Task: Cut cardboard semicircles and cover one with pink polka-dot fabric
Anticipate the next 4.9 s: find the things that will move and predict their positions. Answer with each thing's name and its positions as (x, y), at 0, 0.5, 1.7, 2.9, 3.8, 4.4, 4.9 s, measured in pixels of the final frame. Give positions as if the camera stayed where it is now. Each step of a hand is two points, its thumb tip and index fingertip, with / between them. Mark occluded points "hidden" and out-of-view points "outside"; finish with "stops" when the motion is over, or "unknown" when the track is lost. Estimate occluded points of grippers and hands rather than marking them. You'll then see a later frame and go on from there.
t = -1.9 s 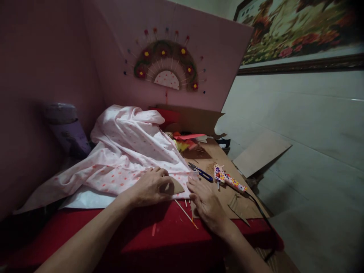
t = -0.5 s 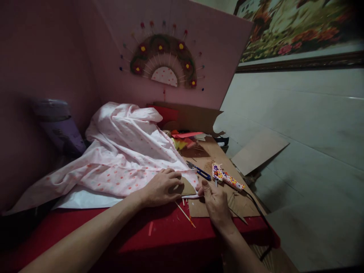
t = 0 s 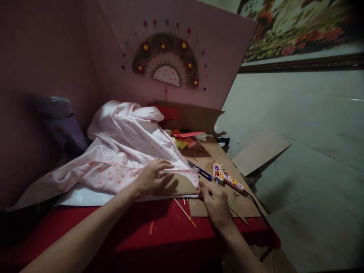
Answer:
left hand: (174, 177)/(177, 172) (174, 196)/(178, 183) (173, 193)/(176, 185) (169, 169)/(170, 170) (173, 181)/(171, 180) (174, 189)/(170, 180) (173, 190)/(170, 180)
right hand: (201, 183)/(200, 197) (200, 183)/(200, 197) (200, 183)/(200, 197) (182, 200)/(175, 189) (188, 193)/(179, 185) (196, 186)/(190, 184) (191, 194)/(188, 190)

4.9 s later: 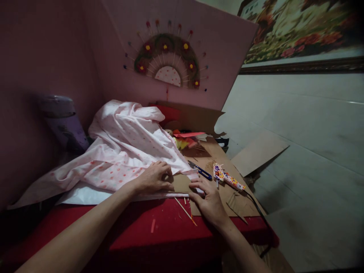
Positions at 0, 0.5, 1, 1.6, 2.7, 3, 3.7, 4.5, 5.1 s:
left hand: (174, 189)/(171, 179) (173, 189)/(170, 179) (172, 189)/(171, 179) (174, 181)/(175, 167) (172, 192)/(174, 183) (170, 193)/(175, 181) (169, 192)/(174, 181) (170, 192)/(173, 182) (170, 179)/(171, 181)
right hand: (191, 193)/(188, 189) (190, 194)/(187, 198) (190, 189)/(190, 193) (190, 189)/(186, 187) (191, 189)/(186, 187) (191, 189)/(186, 186) (193, 186)/(187, 183) (208, 180)/(198, 180) (189, 188)/(180, 182)

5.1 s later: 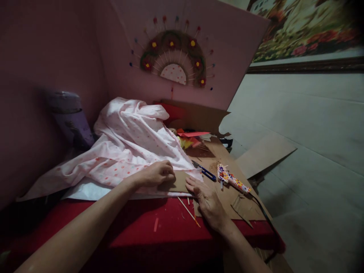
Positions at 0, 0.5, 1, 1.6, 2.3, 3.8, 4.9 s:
left hand: (173, 178)/(175, 180) (169, 178)/(173, 177) (176, 185)/(179, 183) (181, 191)/(182, 188) (178, 180)/(179, 181) (171, 166)/(173, 168) (180, 200)/(182, 200)
right hand: (193, 188)/(183, 182) (194, 188)/(184, 183) (195, 187)/(184, 183) (210, 182)/(197, 184) (190, 193)/(182, 183) (191, 197)/(181, 186) (188, 193)/(188, 193)

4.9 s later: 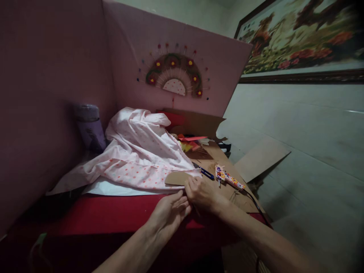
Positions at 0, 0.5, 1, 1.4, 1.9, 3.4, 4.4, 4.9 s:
left hand: (184, 193)/(185, 192) (180, 177)/(182, 175) (181, 179)/(180, 180) (178, 178)/(178, 174) (175, 177)/(175, 169) stops
right hand: (190, 189)/(190, 190) (190, 188)/(189, 191) (186, 193)/(184, 186) (198, 186)/(196, 182) (210, 173)/(201, 183) (203, 179)/(195, 171) (211, 188)/(208, 185) (196, 180)/(198, 192)

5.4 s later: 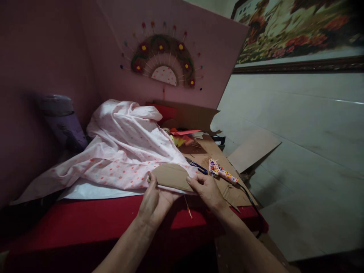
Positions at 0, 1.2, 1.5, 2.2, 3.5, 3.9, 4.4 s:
left hand: (154, 171)/(167, 163) (168, 176)/(170, 169) stops
right hand: (188, 177)/(193, 189) (191, 176)/(197, 188) (203, 170)/(192, 179) (195, 176)/(197, 183) (193, 186)/(193, 180) (193, 187)/(193, 180) (193, 187)/(186, 179)

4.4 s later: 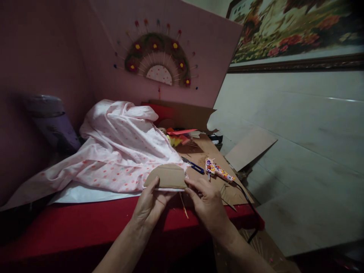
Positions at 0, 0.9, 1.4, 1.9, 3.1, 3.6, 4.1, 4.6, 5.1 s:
left hand: (163, 177)/(163, 169) (163, 178)/(162, 169) (163, 178)/(163, 170) (162, 178)/(162, 172) (161, 174)/(164, 168) (151, 178)/(160, 168) (160, 178)/(161, 169) stops
right hand: (188, 187)/(182, 179) (198, 170)/(187, 174) (188, 172)/(186, 178) (180, 176)/(180, 181) (182, 173)/(186, 178) (180, 176)/(185, 182) (178, 178)/(180, 179) (179, 179)/(179, 182) (177, 195)/(179, 180)

